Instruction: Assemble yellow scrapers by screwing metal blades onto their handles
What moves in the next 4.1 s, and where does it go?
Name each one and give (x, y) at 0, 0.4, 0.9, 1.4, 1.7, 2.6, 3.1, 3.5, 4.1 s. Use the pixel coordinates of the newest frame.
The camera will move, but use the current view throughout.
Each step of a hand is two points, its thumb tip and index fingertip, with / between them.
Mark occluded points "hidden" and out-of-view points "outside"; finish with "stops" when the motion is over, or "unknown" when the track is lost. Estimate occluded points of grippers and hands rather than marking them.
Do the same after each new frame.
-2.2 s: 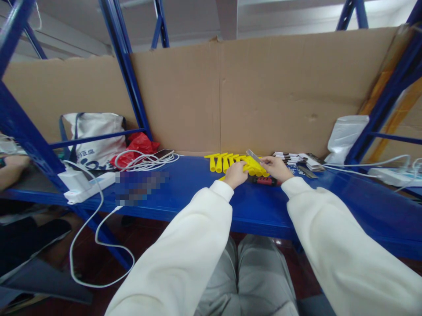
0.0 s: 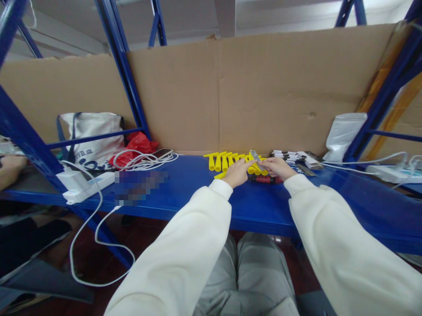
yellow blade clamp plate: hidden hidden (276, 167) (279, 159) (281, 153) (262, 168) stops
right hand: (255, 160)/(264, 165) (281, 168)/(278, 165) (275, 169)/(269, 164) (278, 158)/(275, 158) (282, 149)/(284, 151) (254, 159)/(266, 164) (255, 159)/(266, 164) (254, 160)/(266, 164) (297, 165)/(292, 162)

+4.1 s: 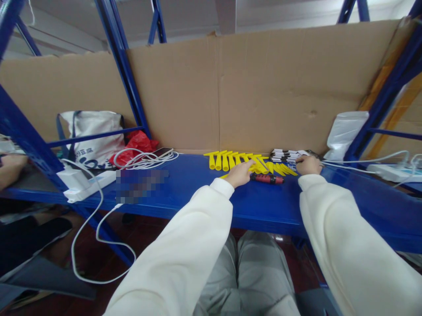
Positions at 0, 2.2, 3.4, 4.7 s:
yellow blade clamp plate: (260, 166) (261, 167) (260, 165) (236, 144)
left hand: (249, 172)/(256, 164) (251, 174)/(259, 168) (249, 170)/(256, 164) (244, 150)/(242, 152)
right hand: (297, 164)/(293, 161) (282, 161)/(281, 163) (259, 162)/(261, 163) unknown

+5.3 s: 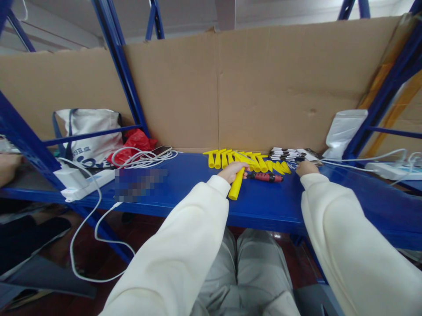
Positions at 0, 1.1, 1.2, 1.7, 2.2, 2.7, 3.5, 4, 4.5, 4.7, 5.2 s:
red and black screwdriver: (263, 176) (263, 176) (263, 176) (263, 176) (263, 176) (263, 176) (272, 157) (280, 150) stops
left hand: (247, 166)/(250, 164) (253, 168)/(253, 166) (253, 168)/(254, 166) (256, 169)/(254, 168) (254, 168)/(254, 167) (244, 165)/(243, 163) (244, 166)/(243, 163) (244, 166)/(244, 164) stops
right hand: (297, 170)/(295, 168) (255, 161)/(261, 158) (254, 163)/(260, 158) (255, 164)/(259, 156) (253, 162)/(258, 156) (269, 180)/(272, 176) (281, 140)/(285, 148) (303, 134)/(300, 143) stops

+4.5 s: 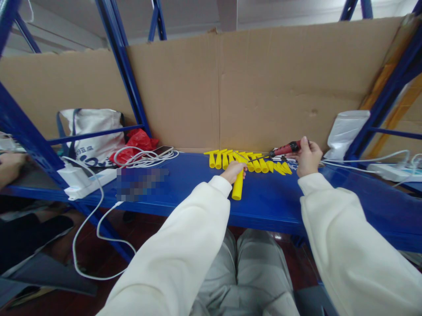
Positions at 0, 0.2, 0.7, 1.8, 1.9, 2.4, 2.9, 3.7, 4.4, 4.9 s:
right hand: (303, 134)/(301, 143) (302, 134)/(302, 143) (302, 133)/(302, 143) (294, 134)/(294, 143) (294, 135)/(295, 144) (294, 139)/(291, 141) (289, 142)/(292, 143) (290, 139)/(292, 143) (291, 136)/(294, 144) (291, 137)/(298, 146)

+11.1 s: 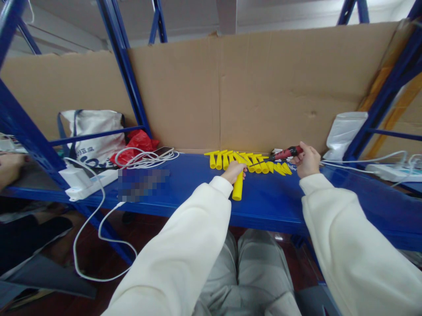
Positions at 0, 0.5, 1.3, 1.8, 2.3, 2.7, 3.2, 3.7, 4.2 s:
yellow scraper handle: (239, 179) (239, 180) (241, 175) (242, 173) (242, 173) (242, 173) (245, 169) stops
yellow blade clamp plate: hidden hidden (241, 157) (254, 163) (254, 164) (254, 163) (257, 158) stops
red and black screwdriver: (282, 155) (271, 164) (255, 176) stops
left hand: (246, 168)/(246, 165) (247, 167)/(247, 165) (249, 166)/(247, 157) (247, 171)/(258, 156) (247, 171)/(259, 156) (246, 171)/(259, 160) (248, 172)/(263, 165) (248, 171)/(261, 162) (249, 170)/(261, 161)

